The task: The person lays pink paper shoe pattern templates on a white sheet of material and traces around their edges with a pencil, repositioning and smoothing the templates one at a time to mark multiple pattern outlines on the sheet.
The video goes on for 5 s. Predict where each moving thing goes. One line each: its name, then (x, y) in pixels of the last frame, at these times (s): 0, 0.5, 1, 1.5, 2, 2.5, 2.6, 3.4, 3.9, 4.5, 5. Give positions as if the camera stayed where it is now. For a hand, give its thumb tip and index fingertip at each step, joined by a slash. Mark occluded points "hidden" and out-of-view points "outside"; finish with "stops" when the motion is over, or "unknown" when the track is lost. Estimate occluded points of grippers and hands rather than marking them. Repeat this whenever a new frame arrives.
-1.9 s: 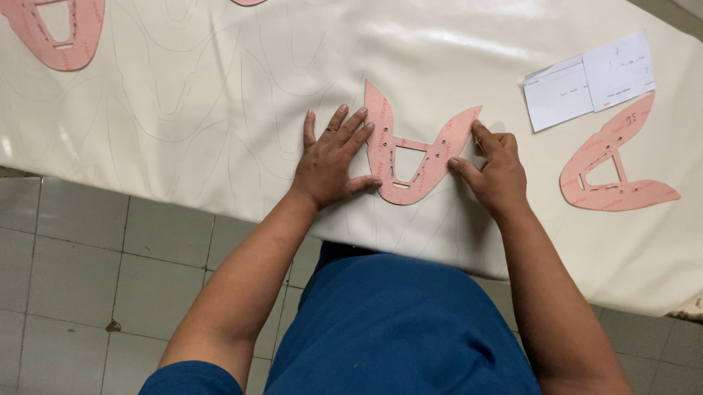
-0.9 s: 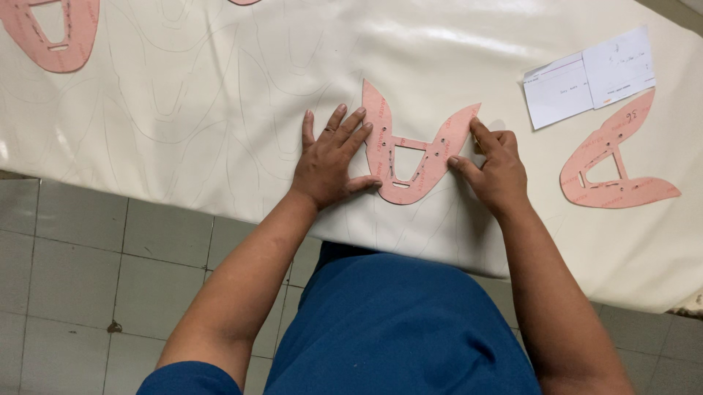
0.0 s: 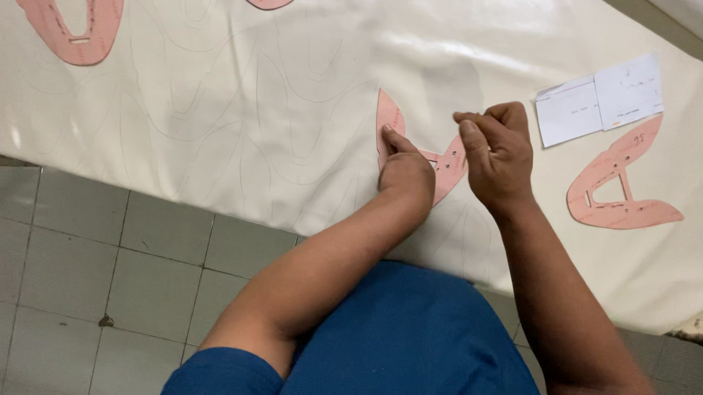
pink shoe pattern template, size 37: (432, 157) (467, 146) (444, 158) (431, 155) (426, 155) (429, 158) (428, 158) stops
thin yellow pencil: hidden hidden (393, 85) (416, 112) (428, 151) (416, 177) (419, 195) (460, 162) (492, 126) (512, 124) (451, 158)
left hand: (409, 175)/(394, 134) (422, 194)/(417, 160) (411, 181)/(410, 153) (408, 171)/(389, 133) (396, 167)/(398, 153) (396, 170)/(398, 148) (393, 174)/(396, 148) (400, 177)/(425, 156) (398, 178)/(423, 158) (397, 178)/(424, 158) (391, 168)/(401, 143)
right hand: (465, 122)/(459, 114) (388, 163)/(389, 165) (396, 74)/(394, 86) (420, 105)/(415, 109) (435, 153)/(432, 151) (424, 186)/(423, 182) (431, 200)/(430, 196) (457, 162)/(454, 156) (481, 124)/(481, 124) (508, 122)/(507, 121) (437, 222)/(435, 211)

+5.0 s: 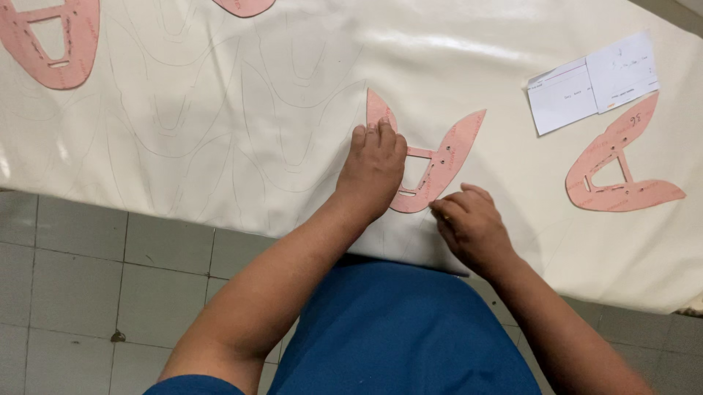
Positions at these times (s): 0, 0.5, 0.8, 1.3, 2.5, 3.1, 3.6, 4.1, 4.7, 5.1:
pink shoe pattern template, size 37: (420, 154) (421, 153) (423, 150) (459, 141) (425, 152) stops
thin yellow pencil: (447, 148) (387, 189) (433, 154) (385, 163) (417, 164) (408, 162) (404, 174) (412, 176) (407, 176) (409, 180)
left hand: (387, 163)/(395, 138) (385, 157)/(392, 147) (395, 160)/(396, 135) (426, 196)/(426, 174) (389, 184)/(391, 159) (388, 177)/(391, 160) (389, 177)/(389, 164) (390, 182)/(390, 158) stops
right hand: (438, 215)/(435, 204) (388, 197)/(388, 187) (430, 161)/(430, 152) (389, 167)/(387, 171) (424, 171)/(421, 162) (414, 175)/(411, 167) (411, 182)/(408, 174) (418, 183)/(416, 174) (416, 185)/(414, 178) (415, 188)/(412, 181)

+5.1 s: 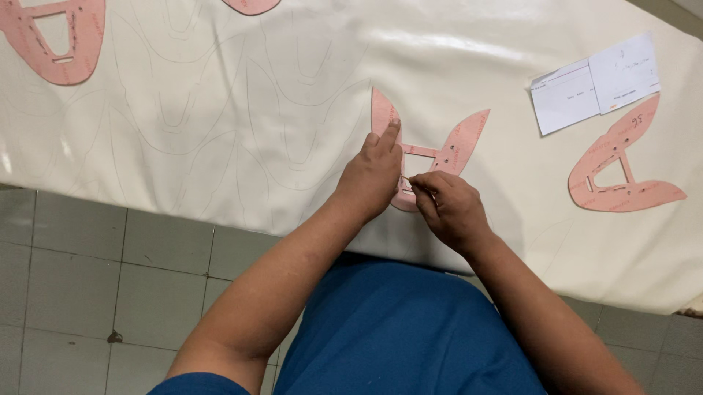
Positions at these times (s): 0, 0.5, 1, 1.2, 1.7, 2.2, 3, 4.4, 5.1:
pink shoe pattern template, size 37: (422, 151) (420, 151) (419, 152) (417, 152) (417, 152) (417, 154) (417, 155) (405, 163) (399, 174)
thin yellow pencil: (410, 181) (422, 193) (432, 192) (446, 182) (435, 187) (445, 177) (470, 159) (427, 161) (421, 159)
left hand: (391, 179)/(391, 158) (390, 177)/(390, 160) (387, 172)/(390, 157) (386, 172)/(389, 159) (383, 171)/(387, 154) (383, 172)/(386, 158) (385, 174)/(387, 163) (392, 200)/(385, 172) (391, 206)/(382, 182)
right hand: (416, 189)/(413, 182) (420, 193)/(418, 188) (432, 199)/(433, 193) (443, 186)/(444, 181) (435, 188)/(437, 184) (443, 176)/(445, 170) (465, 154)/(467, 149) (420, 165)/(419, 157) (408, 163)/(407, 156)

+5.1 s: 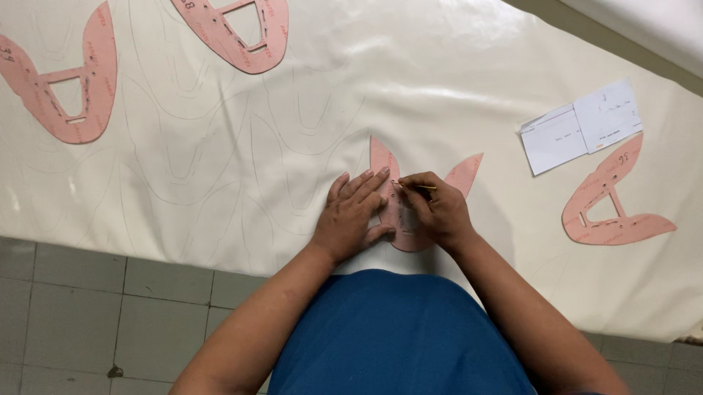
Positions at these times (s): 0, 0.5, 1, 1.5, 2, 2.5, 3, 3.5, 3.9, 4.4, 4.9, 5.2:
pink shoe pattern template, size 37: (398, 200) (395, 205) (407, 200) (411, 199) (404, 194) (431, 147) (429, 132) stops
left hand: (391, 232)/(381, 208) (392, 236)/(383, 213) (390, 238)/(381, 213) (388, 239)/(379, 200) (429, 243)/(410, 174) (401, 153)/(379, 119) (382, 151)/(383, 111) (384, 157)/(379, 111) (387, 161)/(378, 114) (386, 160)/(379, 113) (385, 162)/(386, 124) (390, 172)/(386, 124)
right hand: (406, 190)/(405, 183) (405, 193)/(406, 184) (423, 182)/(416, 179) (467, 199)/(461, 192) (460, 213)/(431, 193) (469, 149)/(472, 149) (474, 131)/(488, 127) (472, 138)/(491, 107) stops

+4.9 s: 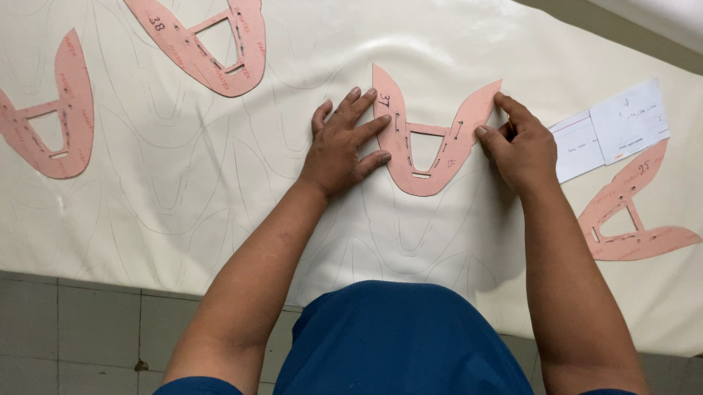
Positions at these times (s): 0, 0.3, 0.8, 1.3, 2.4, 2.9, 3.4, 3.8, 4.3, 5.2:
pink shoe pattern template, size 37: (428, 129) (429, 130) (439, 132) (412, 102) (433, 131) (428, 131) (440, 133) stops
thin yellow pencil: hidden hidden hidden (390, 148) (434, 121) (434, 133) (450, 162) (475, 134) (481, 123) (523, 99)
left hand: (388, 161)/(387, 121) (393, 172)/(387, 121) (411, 160)/(405, 122) (428, 169)/(424, 136) (407, 162)/(403, 147) (401, 147)/(403, 131) (403, 155)/(408, 135) (407, 159)/(434, 133) (406, 157)/(435, 133) (400, 160)/(433, 134)
right hand: (480, 134)/(501, 99) (479, 133)/(500, 100) (474, 107)/(481, 91) (389, 137)/(390, 139) (438, 119)/(435, 118) (441, 132)/(439, 131) (459, 164)/(459, 161) (470, 136)/(470, 130) (478, 121)/(478, 120) (516, 103)/(517, 99)

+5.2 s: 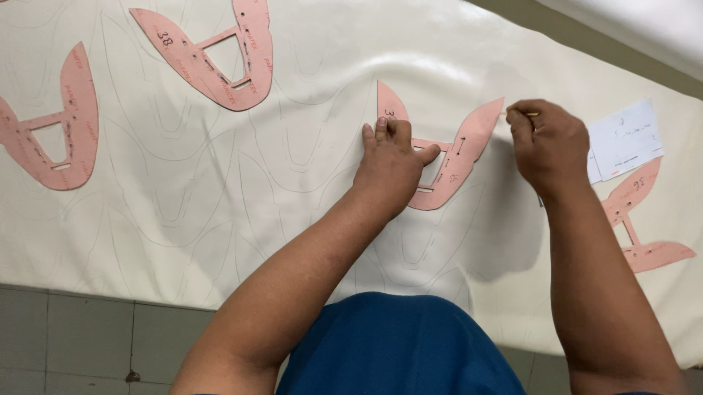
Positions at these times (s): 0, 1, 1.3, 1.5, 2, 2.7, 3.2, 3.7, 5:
pink shoe pattern template, size 37: (433, 145) (434, 144) (440, 142) (410, 125) (402, 109) (432, 143) stops
thin yellow pencil: (520, 113) (404, 195) (474, 153) (421, 150) (396, 137) (457, 147) (424, 152) (424, 169) (457, 179)
left hand: (399, 170)/(431, 145) (397, 155)/(399, 142) (417, 171)/(411, 142) (442, 178)/(431, 149) (439, 183)/(435, 159) (395, 165)/(401, 159) (396, 170)/(398, 157) (401, 179)/(398, 155) (392, 165)/(400, 140)
right hand: (512, 116)/(513, 112) (407, 199)/(403, 193) (466, 154)/(461, 147) (417, 154)/(411, 151) (399, 142)/(396, 146) (455, 146)/(450, 143) (431, 159)/(424, 150) (430, 173)/(430, 168) (456, 179)/(457, 174)

